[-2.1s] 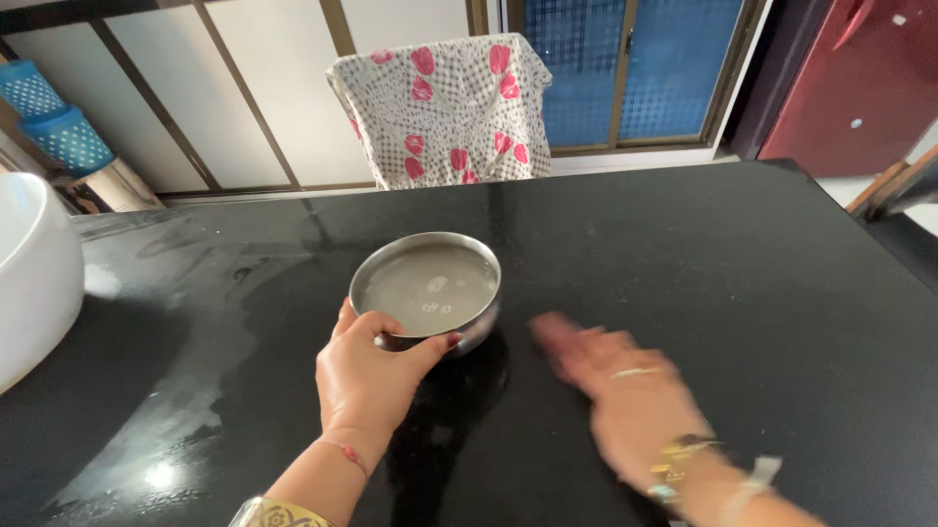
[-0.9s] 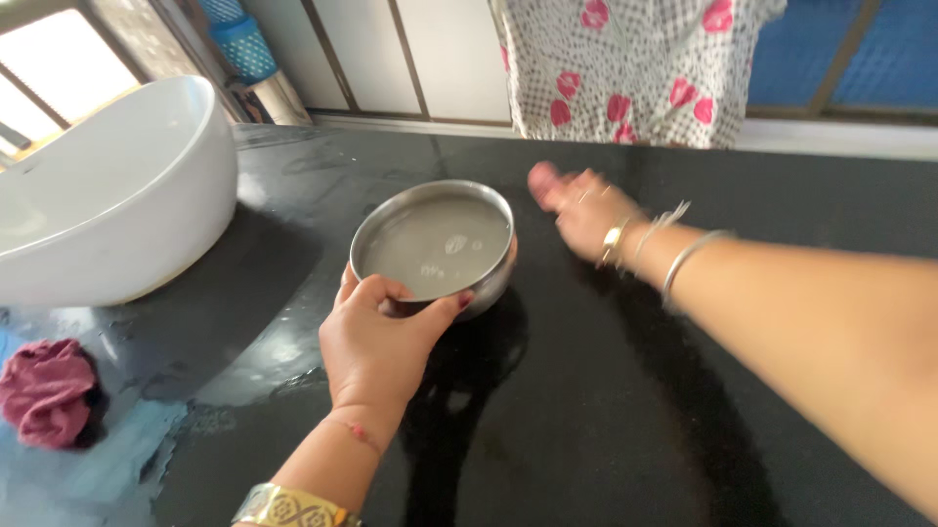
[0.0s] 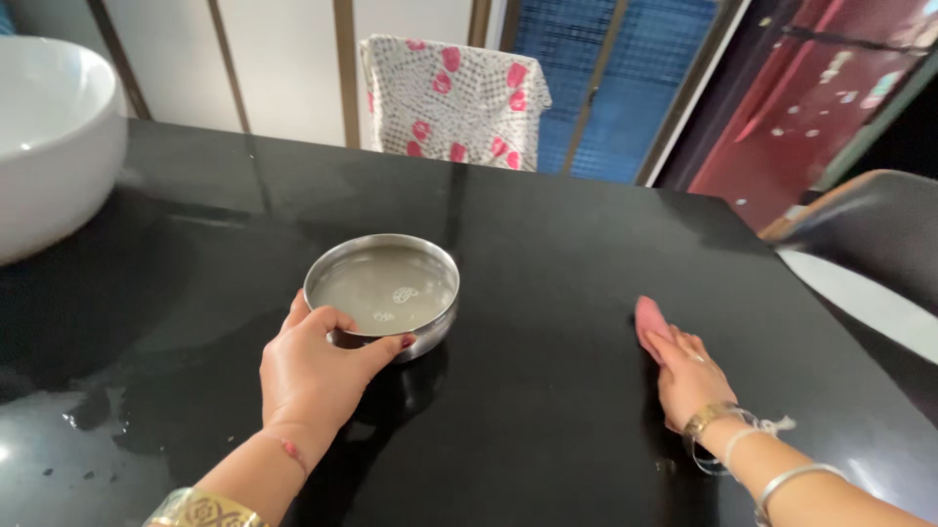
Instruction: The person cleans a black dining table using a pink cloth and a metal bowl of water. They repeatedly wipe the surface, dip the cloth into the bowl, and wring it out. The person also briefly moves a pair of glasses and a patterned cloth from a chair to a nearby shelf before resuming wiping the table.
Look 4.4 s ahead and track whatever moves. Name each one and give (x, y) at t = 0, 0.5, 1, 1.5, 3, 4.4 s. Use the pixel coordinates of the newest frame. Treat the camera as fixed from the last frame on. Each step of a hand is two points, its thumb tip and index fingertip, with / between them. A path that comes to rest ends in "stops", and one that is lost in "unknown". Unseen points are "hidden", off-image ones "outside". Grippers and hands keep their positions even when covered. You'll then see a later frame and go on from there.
steel bowl of water: (383, 294) (463, 312) (441, 309) stops
pink square cleaning cloth: (652, 325) (534, 399) (622, 416) (485, 397) (391, 158) (99, 245)
left hand: (411, 338)/(355, 350) (477, 370)/(434, 356) (436, 394)/(381, 310) (42, 398)/(32, 331) (206, 231)/(198, 219) (122, 211)/(135, 216)
right hand: (666, 356)/(646, 329) (575, 474)/(529, 415) (647, 456)/(620, 413) (490, 466)/(475, 416) (367, 171)/(388, 169) (122, 282)/(117, 248)

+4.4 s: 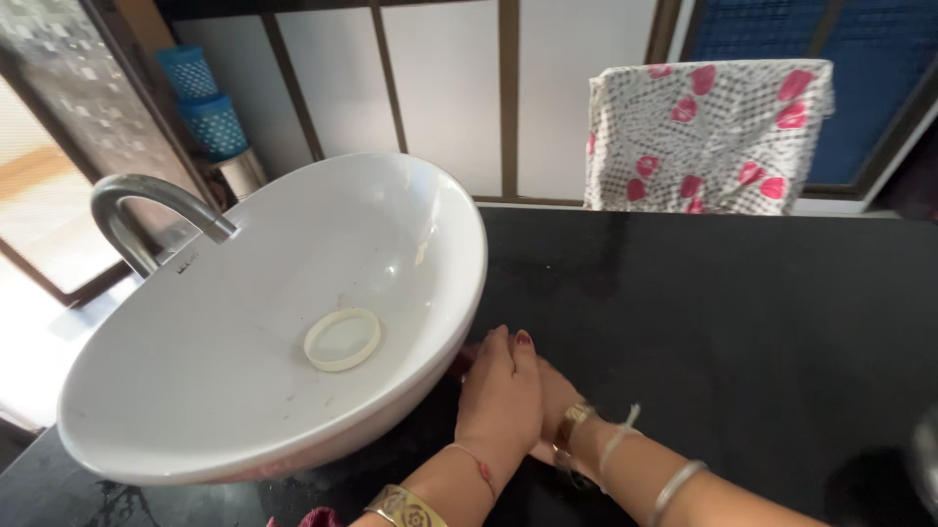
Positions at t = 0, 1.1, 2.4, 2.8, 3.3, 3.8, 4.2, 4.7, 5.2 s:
pink square cleaning cloth: (467, 359) (761, 462) outside outside outside outside outside outside outside
crumpled maroon rag: (311, 518) outside outside outside stops
left hand: (521, 337)/(502, 328) outside outside outside outside outside outside outside outside
right hand: (497, 402)/(482, 361) (780, 487)/(748, 439) outside outside outside outside outside outside outside

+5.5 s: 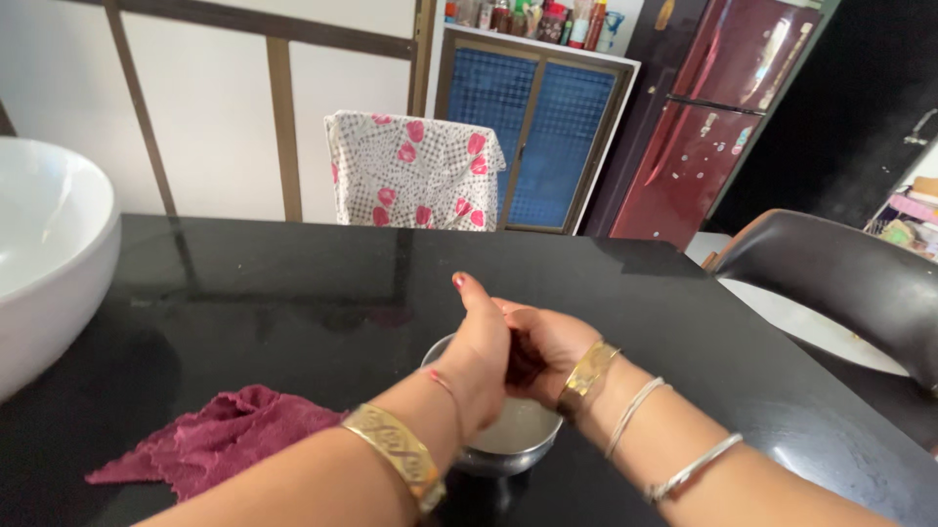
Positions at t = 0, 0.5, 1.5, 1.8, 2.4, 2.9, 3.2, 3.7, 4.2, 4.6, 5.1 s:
pink square cleaning cloth: (520, 359) (470, 348) (488, 317) (482, 309) (460, 318) (460, 331) (463, 337) (617, 327) (904, 468) outside outside
left hand: (469, 279)/(509, 326) (416, 294)/(428, 329) (549, 231)/(533, 282) (530, 217)/(517, 264) (497, 224)/(489, 282) (497, 233)/(484, 289) (496, 241)/(486, 294) (618, 266)/(622, 301) (848, 361)/(852, 359) (893, 432)/(902, 429) (933, 475)/(889, 454)
right hand: (494, 310)/(475, 305) (462, 328)/(451, 338) (484, 229)/(491, 286) (474, 223)/(470, 271) (446, 222)/(446, 274) (440, 234)/(450, 284) (441, 246)/(449, 293) (614, 288)/(617, 295) (918, 405)/(863, 390) outside/(926, 442) outside/(936, 492)

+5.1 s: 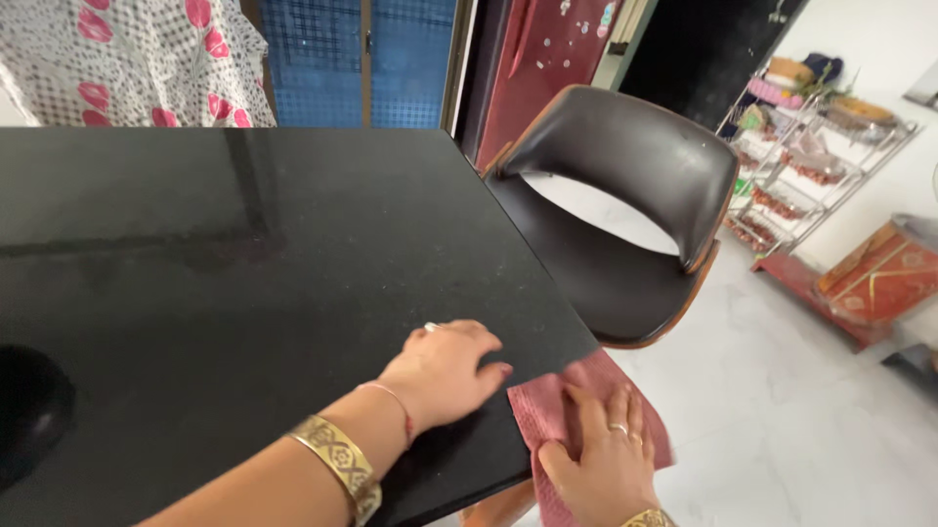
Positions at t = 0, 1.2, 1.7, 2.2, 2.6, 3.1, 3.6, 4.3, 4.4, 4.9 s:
pink square cleaning cloth: (583, 417) (406, 185) (408, 168) (504, 272) (577, 366) (595, 409) (544, 462) (362, 505) (425, 496) (473, 409)
left hand: (502, 367)/(492, 348) (404, 244)/(369, 218) (398, 240)/(366, 217) (444, 336)/(407, 295) (452, 442)/(410, 379) (436, 501)/(389, 435) (403, 391)/(382, 414) (254, 474)/(222, 465) (245, 505)/(216, 460) outside/(187, 474)
right hand: (545, 434)/(573, 372) (401, 180)/(432, 174) (401, 161)/(422, 164) (499, 262)/(522, 248) (572, 355)/(601, 329) (595, 408)/(620, 364) (449, 451)/(498, 406) outside/(352, 458) (379, 503)/(412, 436) (430, 400)/(461, 358)

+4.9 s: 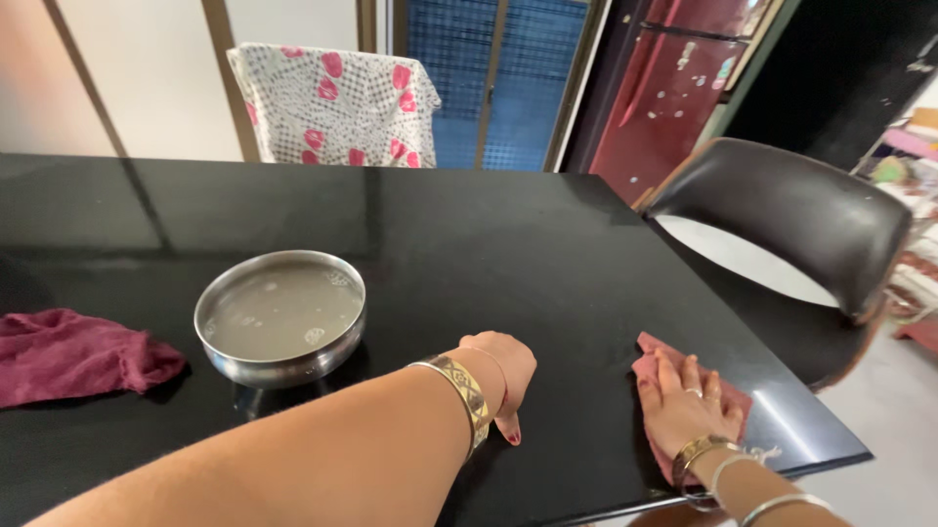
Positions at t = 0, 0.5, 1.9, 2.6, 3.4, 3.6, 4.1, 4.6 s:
pink square cleaning cloth: (682, 392) (538, 362) (688, 337) (680, 370) (624, 221) (593, 195) (473, 217) (586, 213)
left hand: (515, 445)/(496, 398) (501, 425)/(492, 302) (565, 361)/(522, 339) (605, 357)/(594, 342) (560, 263)/(525, 241) (552, 263)/(518, 240) (524, 271)/(486, 211) (508, 287)/(470, 221)
right hand: (645, 379)/(662, 350) (538, 412)/(524, 384) (684, 365)/(680, 343) (684, 422)/(681, 374) (618, 224)/(641, 216) (578, 205)/(597, 191) (493, 266)/(473, 216) (586, 227)/(590, 217)

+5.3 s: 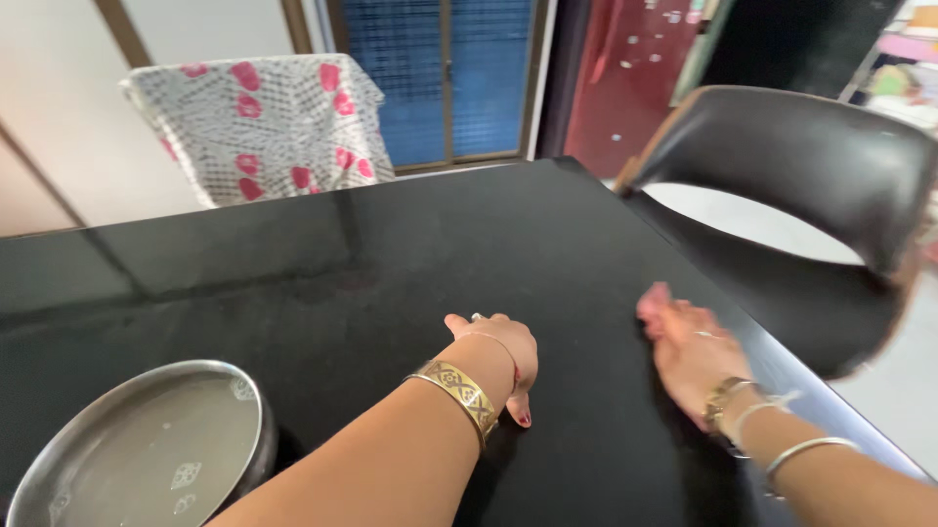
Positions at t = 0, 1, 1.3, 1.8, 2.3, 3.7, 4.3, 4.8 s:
pink square cleaning cloth: (657, 307) (859, 449) (665, 377) (551, 341) (837, 370) outside outside outside
left hand: (533, 427)/(511, 368) (559, 434)/(525, 400) (546, 473)/(498, 400) (538, 482)/(514, 331) (565, 458)/(532, 400) outside outside outside/(506, 518)
right hand: (669, 341)/(660, 305) (836, 475)/(865, 435) (671, 418)/(681, 386) (528, 389)/(510, 345) (844, 417)/(806, 381) outside outside outside

